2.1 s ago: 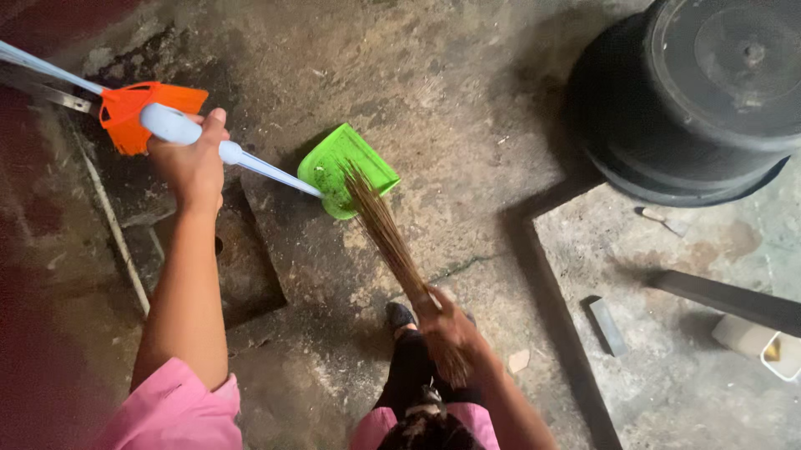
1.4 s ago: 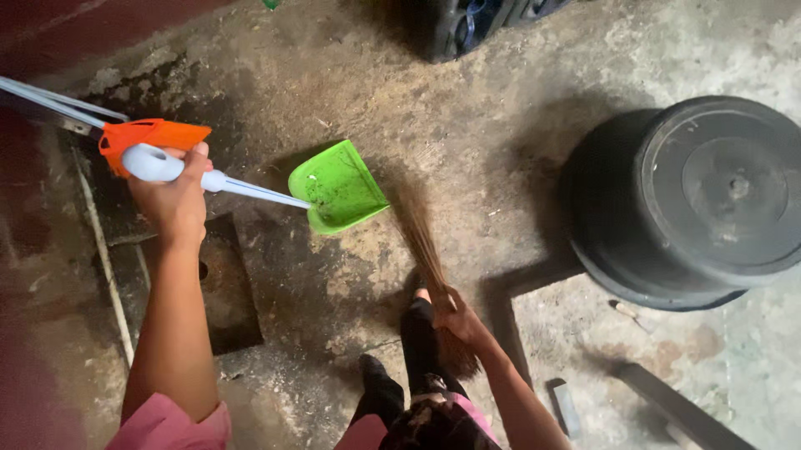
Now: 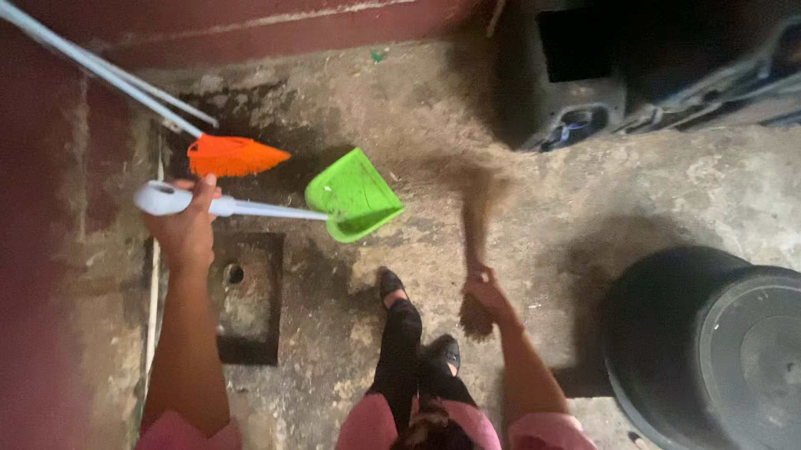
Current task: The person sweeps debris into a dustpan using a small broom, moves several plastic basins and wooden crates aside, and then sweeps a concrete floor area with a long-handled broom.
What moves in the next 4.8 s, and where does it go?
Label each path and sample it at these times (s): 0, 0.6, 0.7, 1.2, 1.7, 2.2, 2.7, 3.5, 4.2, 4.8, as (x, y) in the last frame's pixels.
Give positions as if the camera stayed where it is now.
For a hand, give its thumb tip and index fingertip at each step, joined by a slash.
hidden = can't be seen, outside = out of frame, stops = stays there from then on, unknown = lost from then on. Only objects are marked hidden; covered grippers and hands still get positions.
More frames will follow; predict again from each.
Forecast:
green dustpan with long pale blue handle: (345, 200) (299, 144) (295, 134) (293, 115) (279, 88) (259, 81) (246, 95) (223, 120) (232, 141) (237, 180)
small brown stick broom: (477, 250) (439, 197) (418, 228) (452, 130) (428, 67) (432, 74) (403, 87) (392, 85) (444, 133) (414, 214)
left hand: (208, 177)/(194, 181) (197, 125)/(187, 133) (195, 121)/(182, 131) (189, 143)/(185, 147) (179, 146)/(179, 150) (177, 128)/(178, 137) (180, 153)/(181, 161) (163, 177)/(169, 187) (137, 209)/(139, 217) (153, 249)/(150, 258)
right hand: (465, 281)/(477, 259) (438, 237)/(450, 218) (423, 272)/(432, 234) (461, 176)/(468, 147) (460, 106)/(449, 70) (468, 104)/(447, 66) (443, 105)/(415, 76) (441, 117)/(416, 87) (475, 172)/(471, 142) (454, 254)/(448, 221)

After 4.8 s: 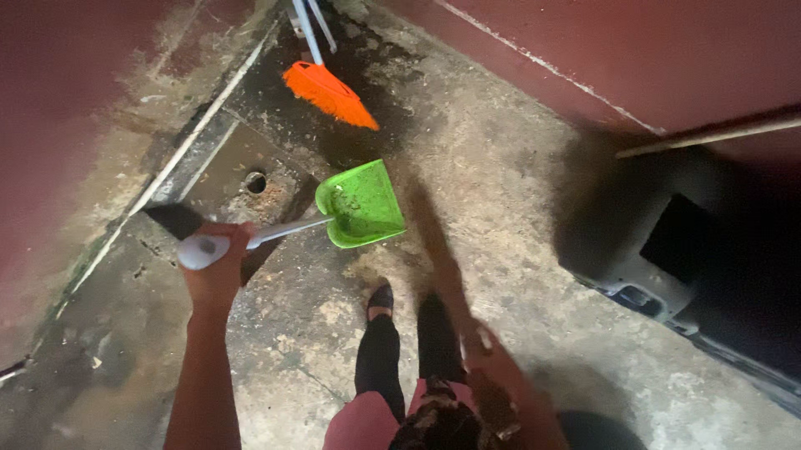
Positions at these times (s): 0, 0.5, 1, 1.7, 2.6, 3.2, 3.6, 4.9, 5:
green dustpan with long pale blue handle: (352, 209) (304, 239) (449, 304) outside outside outside outside outside outside
small brown stick broom: (454, 297) (385, 283) (491, 404) outside outside outside outside outside outside
left hand: (247, 229)/(239, 234) (186, 253)/(174, 255) (354, 258)/(346, 256) outside outside outside outside outside outside
right hand: (466, 361)/(477, 323) (385, 327)/(396, 295) (464, 440)/(481, 415) outside outside outside outside outside outside

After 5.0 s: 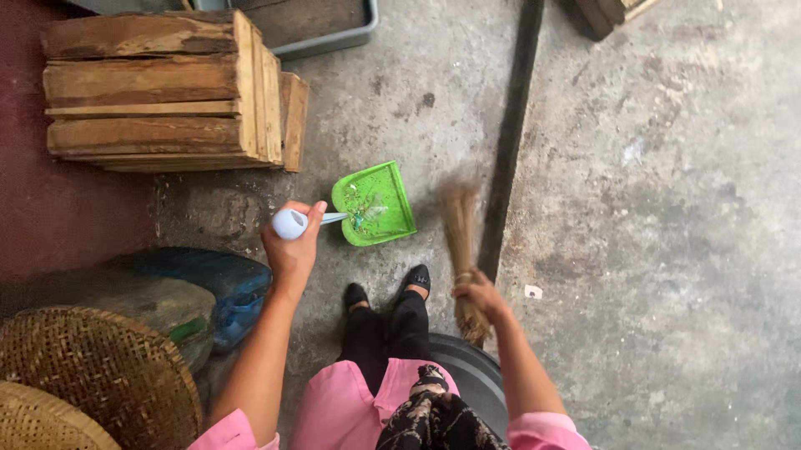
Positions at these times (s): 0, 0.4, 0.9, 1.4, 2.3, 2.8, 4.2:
green dustpan with long pale blue handle: (365, 207) (325, 217) (262, 236) (227, 324) (236, 288) (176, 279) (132, 306)
small brown stick broom: (464, 259) (449, 249) (416, 200) (304, 217) (197, 194) (150, 192) (148, 177)
left hand: (321, 205)/(312, 219) (277, 230)/(274, 241) (207, 308)/(215, 314) outside (303, 373)/(311, 371) (228, 351)/(241, 353) (175, 353)/(189, 352)
right hand: (457, 290)/(462, 269) (447, 282)/(454, 256) (444, 233)/(437, 195) (345, 229)/(321, 202) (215, 199)/(225, 195) (166, 201)/(174, 201) (171, 165)/(149, 169)

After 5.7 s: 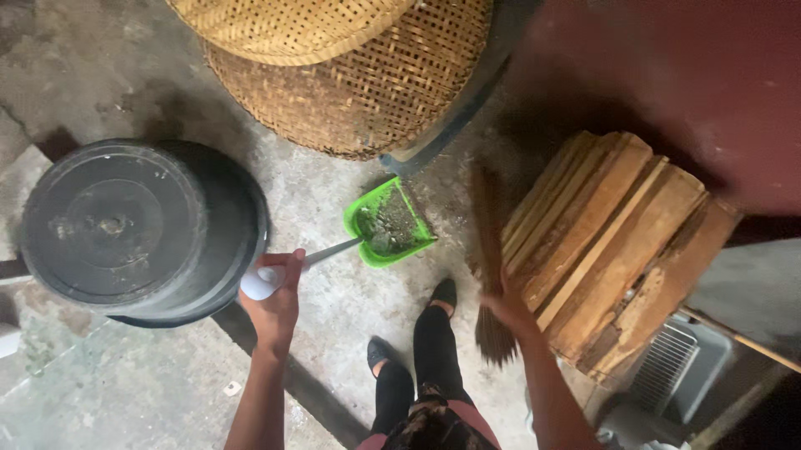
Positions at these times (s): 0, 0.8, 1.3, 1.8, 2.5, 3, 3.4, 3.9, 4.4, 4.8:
green dustpan with long pale blue handle: (380, 228) (355, 235) (350, 243) (344, 250) (325, 242) (317, 255) (295, 263) (270, 275) (242, 299) (249, 307)
small brown stick broom: (491, 262) (479, 281) (461, 308) (435, 330) (457, 295) (420, 298) (431, 262) (417, 278) (386, 255) (378, 295)
left hand: (299, 253)/(292, 262) (264, 231)/(256, 239) (273, 241)/(264, 250) (269, 243)/(259, 251) (255, 241)/(245, 251) (252, 254)/(244, 264) (212, 285)/(204, 295) (188, 281)/(181, 292) (128, 325)/(128, 334) (160, 329)/(159, 340)
right hand: (479, 301)/(503, 269) (462, 316)/(491, 292) (443, 330)/(440, 315) (443, 356)/(445, 333) (460, 338)/(471, 289) (414, 352)/(431, 307) (440, 308)/(448, 262) (422, 328)/(434, 288) (407, 303)/(410, 254) (412, 331)/(401, 291)

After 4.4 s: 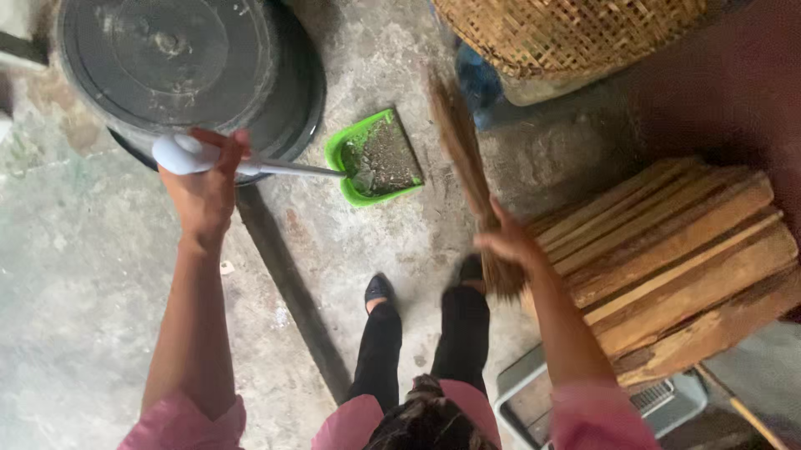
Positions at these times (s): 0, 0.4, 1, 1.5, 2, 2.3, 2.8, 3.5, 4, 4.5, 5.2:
green dustpan with long pale blue handle: (367, 162) (361, 176) (362, 232) (350, 272) (335, 301) (323, 299) (293, 308) (262, 323) (254, 363) (252, 400) (252, 432)
small brown stick broom: (476, 190) (449, 227) (466, 280) (459, 316) (486, 253) (447, 306) (425, 269) (366, 226) (441, 285) (324, 236) (371, 284)
left hand: (241, 134)/(235, 145) (264, 157)/(258, 169) (266, 242)/(260, 250) (272, 283)/(263, 294) (222, 351)/(219, 350) (214, 344)/(210, 353) (172, 405)/(171, 415) (166, 384)/(172, 393) (167, 431)/(173, 436) outside outside
right hand: (480, 246)/(498, 200) (475, 276)/(470, 233) (498, 330)/(476, 290) (468, 358)/(467, 312) (486, 296)/(494, 253) (486, 358)/(477, 310) (454, 302)/(444, 260) (390, 258)/(375, 219) (462, 330)/(459, 283) (357, 266)/(345, 227) (395, 317)/(383, 276)

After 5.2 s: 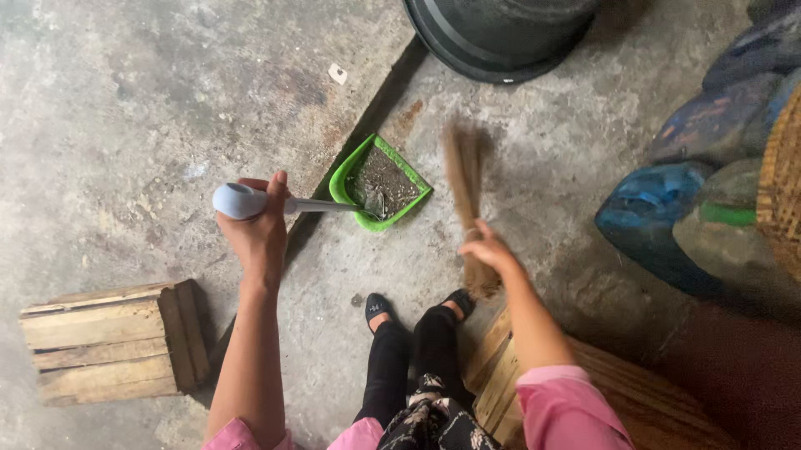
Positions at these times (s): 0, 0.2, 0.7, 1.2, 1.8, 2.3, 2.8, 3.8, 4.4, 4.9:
green dustpan with long pale blue handle: (374, 189) (365, 196) (337, 247) (308, 262) (279, 263) (277, 269) (245, 286) (210, 347) (198, 392) (165, 428)
small brown stick broom: (469, 212) (446, 262) (469, 339) (471, 333) (435, 332) (423, 166) (427, 218) (375, 282) (359, 236) (340, 338)
left hand: (283, 174)/(278, 189) (276, 192)/(273, 207) (240, 246)/(232, 246) (219, 274)/(213, 277) (201, 306)/(200, 312) (182, 390)/(189, 397) (163, 392)/(170, 398) outside outside outside
right hand: (460, 251)/(477, 218) (449, 309)/(462, 266) (449, 365)/(463, 349) (457, 370)/(477, 339) (446, 377)/(455, 330) (429, 204)/(437, 170) (449, 269)/(451, 222) (404, 315)/(392, 277) (365, 272)/(369, 244) (384, 371)/(361, 327)

